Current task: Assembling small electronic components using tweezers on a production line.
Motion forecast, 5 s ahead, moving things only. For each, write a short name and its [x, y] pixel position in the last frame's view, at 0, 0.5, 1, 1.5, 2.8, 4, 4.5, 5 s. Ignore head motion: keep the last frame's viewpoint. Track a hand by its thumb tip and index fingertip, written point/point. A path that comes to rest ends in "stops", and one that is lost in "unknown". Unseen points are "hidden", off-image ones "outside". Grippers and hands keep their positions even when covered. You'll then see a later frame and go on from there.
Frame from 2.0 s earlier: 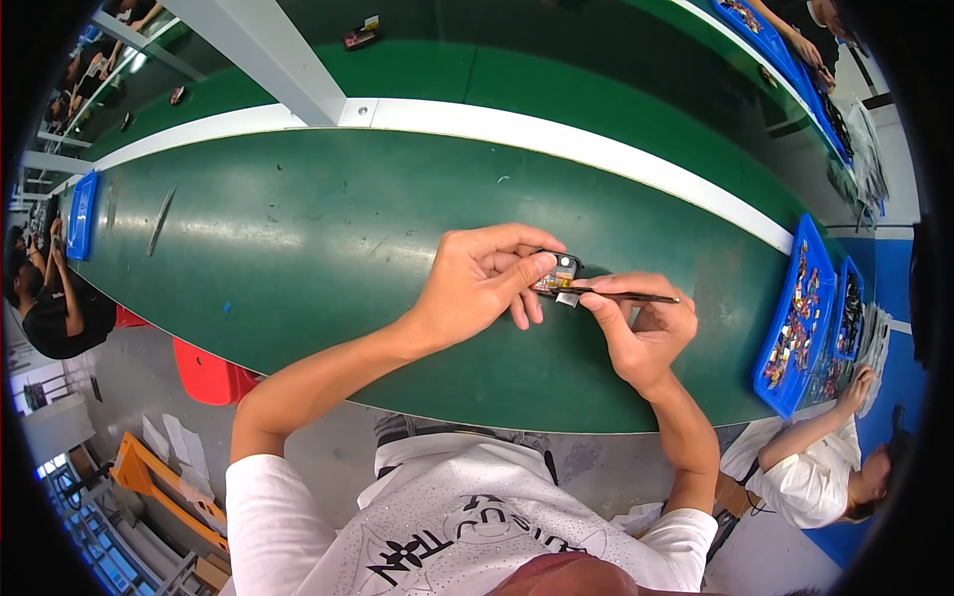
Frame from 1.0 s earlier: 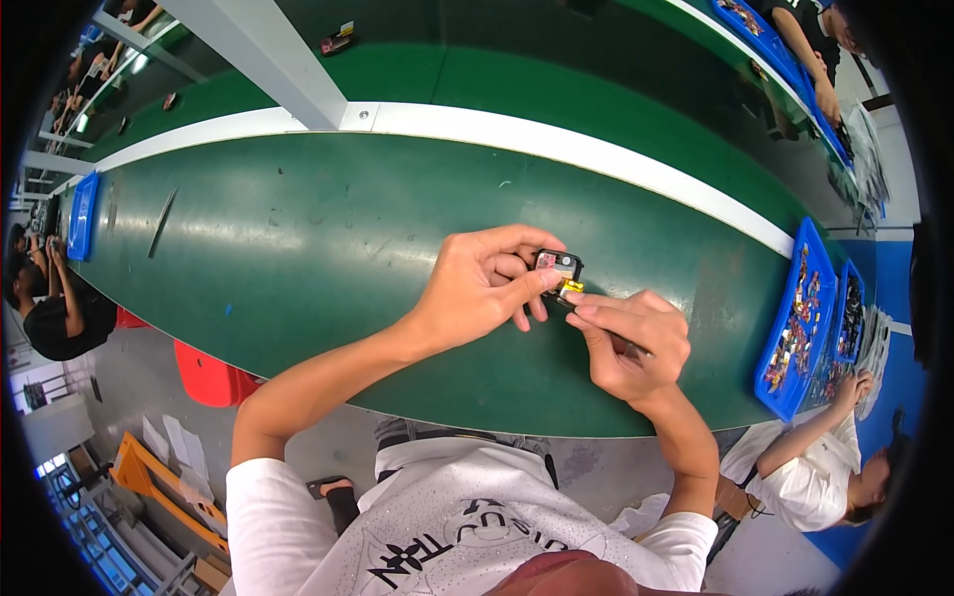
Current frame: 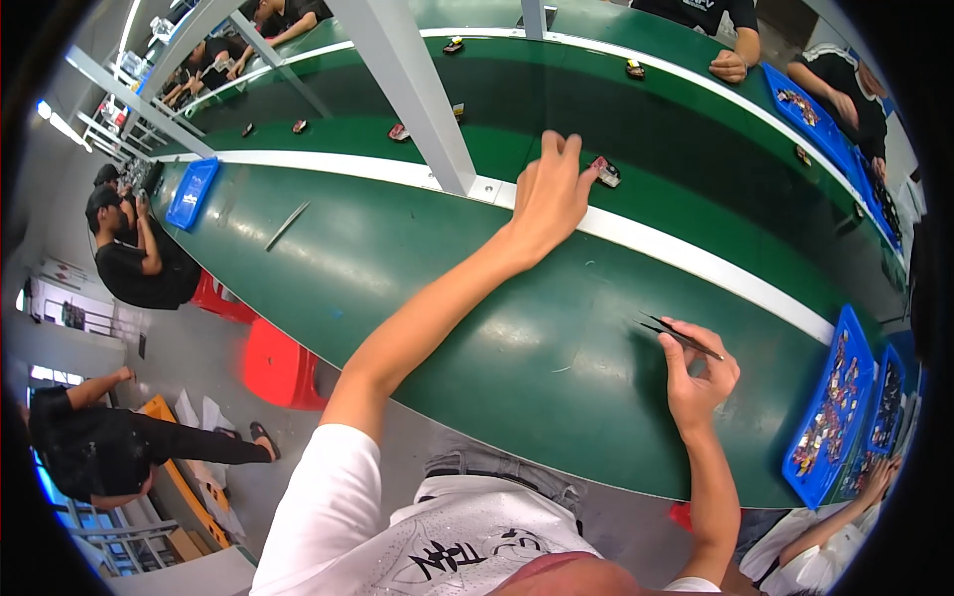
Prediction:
black tweezers: [683, 338] [673, 331] [666, 338] [652, 350] [647, 365] stops
left hand: [587, 173]/[573, 152] [690, 485]/[727, 470] [628, 342]/[639, 324] [609, 359]/[613, 340] [611, 378]/[641, 339] [612, 381]/[640, 340] stops
right hand: [667, 331]/[679, 325] [657, 327]/[666, 319] [648, 335]/[654, 331] [631, 348]/[639, 341] [620, 368]/[632, 356] stops

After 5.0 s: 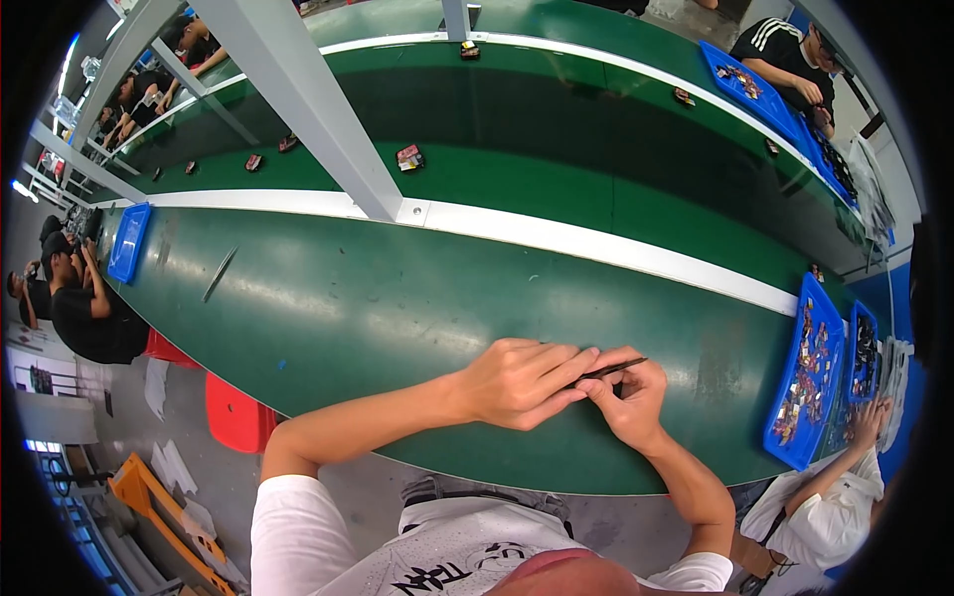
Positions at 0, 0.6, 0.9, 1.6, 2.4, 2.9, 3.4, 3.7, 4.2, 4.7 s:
black tweezers: [605, 371] [606, 370] [606, 371] [605, 372] [603, 371] [599, 370] [597, 370] [587, 372] [579, 374] [576, 373]

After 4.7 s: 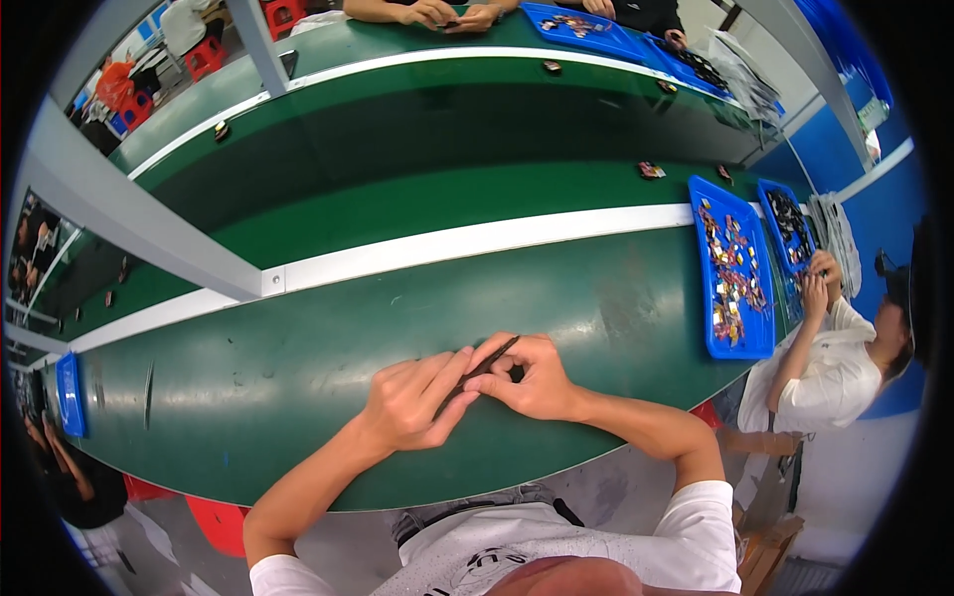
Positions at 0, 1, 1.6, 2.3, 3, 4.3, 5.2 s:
black tweezers: [477, 371] [473, 371] [490, 365] [504, 349] [471, 373] [482, 365] [483, 367]
right hand: [470, 378]/[469, 365] [468, 382]/[467, 369] [476, 376]/[481, 364] [486, 365]/[492, 351] [458, 383]/[478, 382] [468, 380]/[468, 364] [474, 377]/[474, 364]

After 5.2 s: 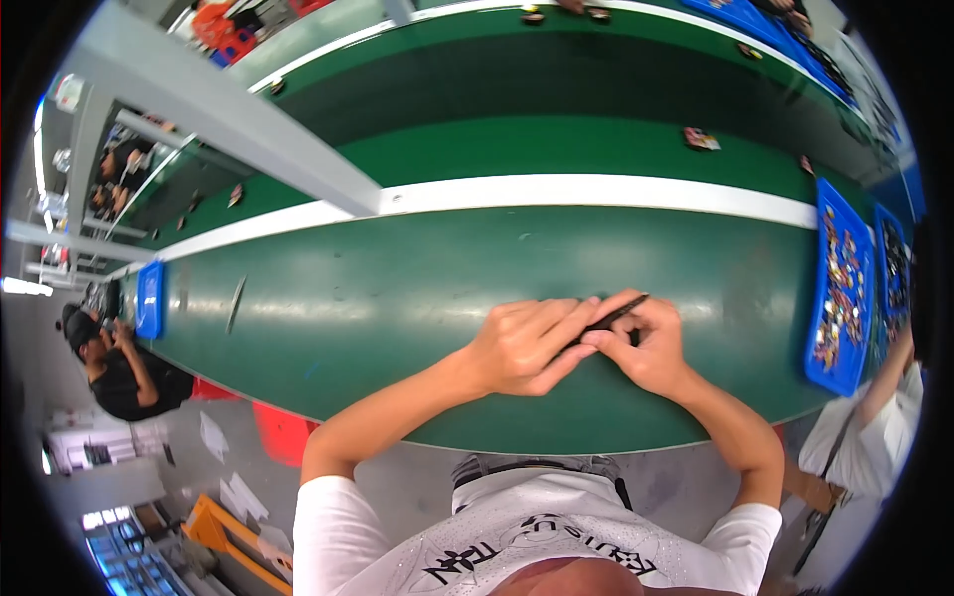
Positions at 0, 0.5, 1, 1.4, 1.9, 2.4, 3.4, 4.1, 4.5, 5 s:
black tweezers: [601, 323] [577, 326] [577, 320] [580, 322] [661, 287] [643, 285] stops
small black electronic module with battery: [701, 139] [701, 139] [675, 136] [665, 140] [583, 271] [583, 284] stops
left hand: [581, 346]/[592, 307] [480, 254]/[502, 215] [657, 115]/[642, 120] [650, 130]/[633, 135] [572, 258]/[567, 255] [575, 279]/[573, 268] [577, 281]/[577, 268] [576, 278]/[580, 266] stops
right hand: [589, 332]/[593, 318] [572, 333]/[577, 320] [565, 339]/[569, 321] [571, 335]/[577, 321] [633, 295]/[641, 284] [627, 287]/[637, 278] stops

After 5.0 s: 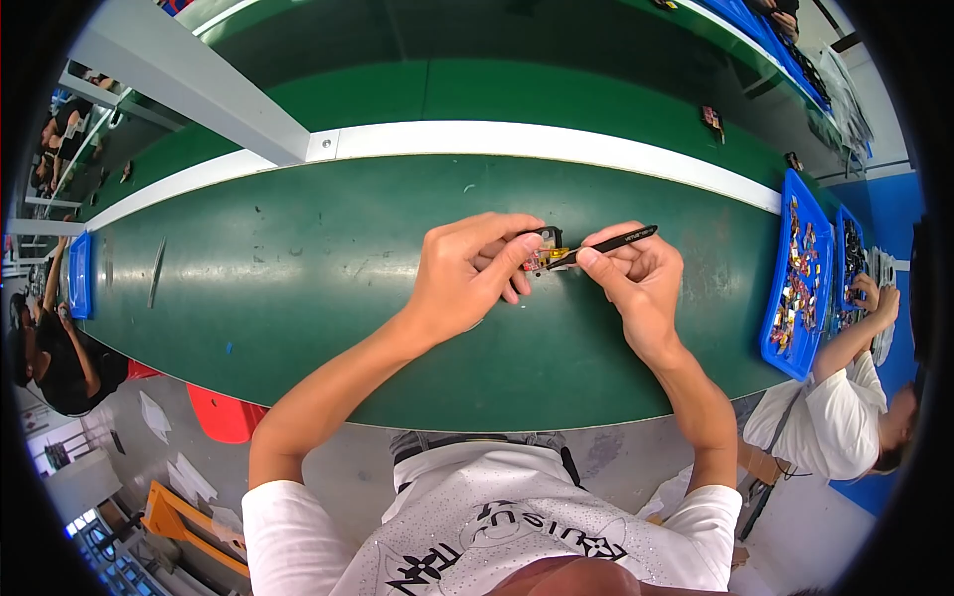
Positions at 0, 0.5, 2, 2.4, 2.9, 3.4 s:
black tweezers: [601, 247] [607, 268] [600, 278] [601, 309] [577, 319] [599, 251]
small black electronic module with battery: [546, 249] [550, 253] [547, 254] [550, 255] [545, 262] [456, 53]
left hand: [532, 242]/[540, 227] [535, 248]/[548, 231] [533, 243]/[545, 230] [539, 256]/[552, 232] [528, 259]/[538, 240] [438, 52]/[426, 53]
right hand: [585, 253]/[588, 245] [582, 266]/[594, 257] [572, 278]/[586, 270] [574, 290]/[579, 290] [563, 297]/[556, 295] [575, 250]/[591, 242]

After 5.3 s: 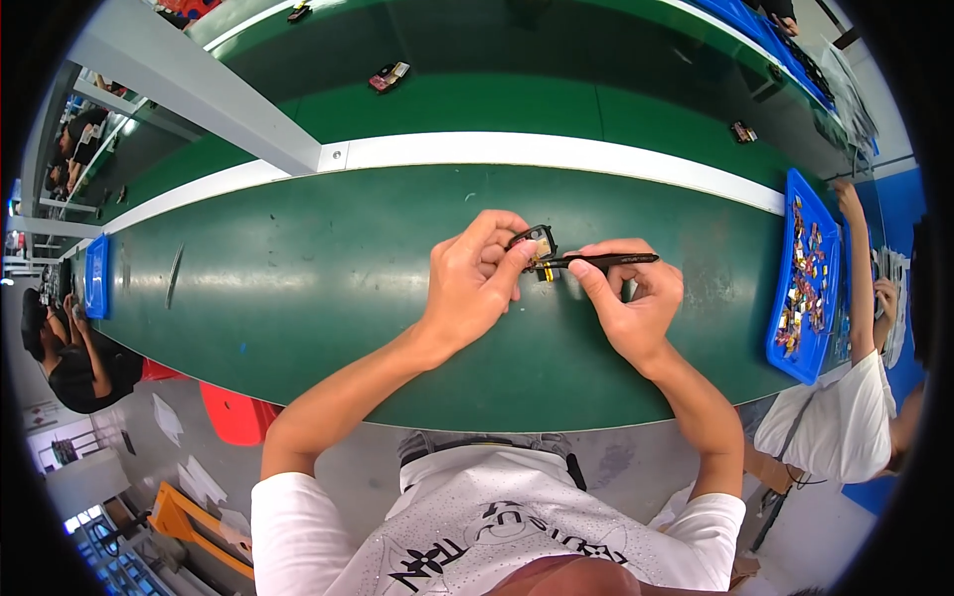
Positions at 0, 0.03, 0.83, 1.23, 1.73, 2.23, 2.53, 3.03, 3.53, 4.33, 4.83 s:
black tweezers: [595, 261] [595, 261] [597, 254] [602, 267] [599, 278] [597, 279] [597, 285] [594, 287] [594, 289] [582, 309] [595, 249]
small black electronic module with battery: [537, 250] [537, 251] [541, 254] [544, 260] [543, 264] [540, 261] [536, 257] [537, 259] [540, 261] [539, 257] [421, 73]
left hand: [527, 248]/[523, 233] [528, 249]/[523, 233] [535, 256]/[537, 231] [532, 249]/[546, 239] [534, 248]/[548, 239] [529, 246]/[541, 232] [526, 245]/[534, 230] [528, 248]/[538, 232] [534, 252]/[545, 235] [533, 251]/[538, 238] [419, 64]/[410, 58]
right hand: [575, 262]/[586, 254] [575, 262]/[587, 253] [583, 256]/[587, 248] [579, 270]/[589, 260] [574, 278]/[584, 268] [574, 280]/[585, 270] [571, 282]/[583, 274] [567, 284]/[578, 277] [571, 282]/[579, 279] [571, 294]/[562, 290] [577, 246]/[589, 241]

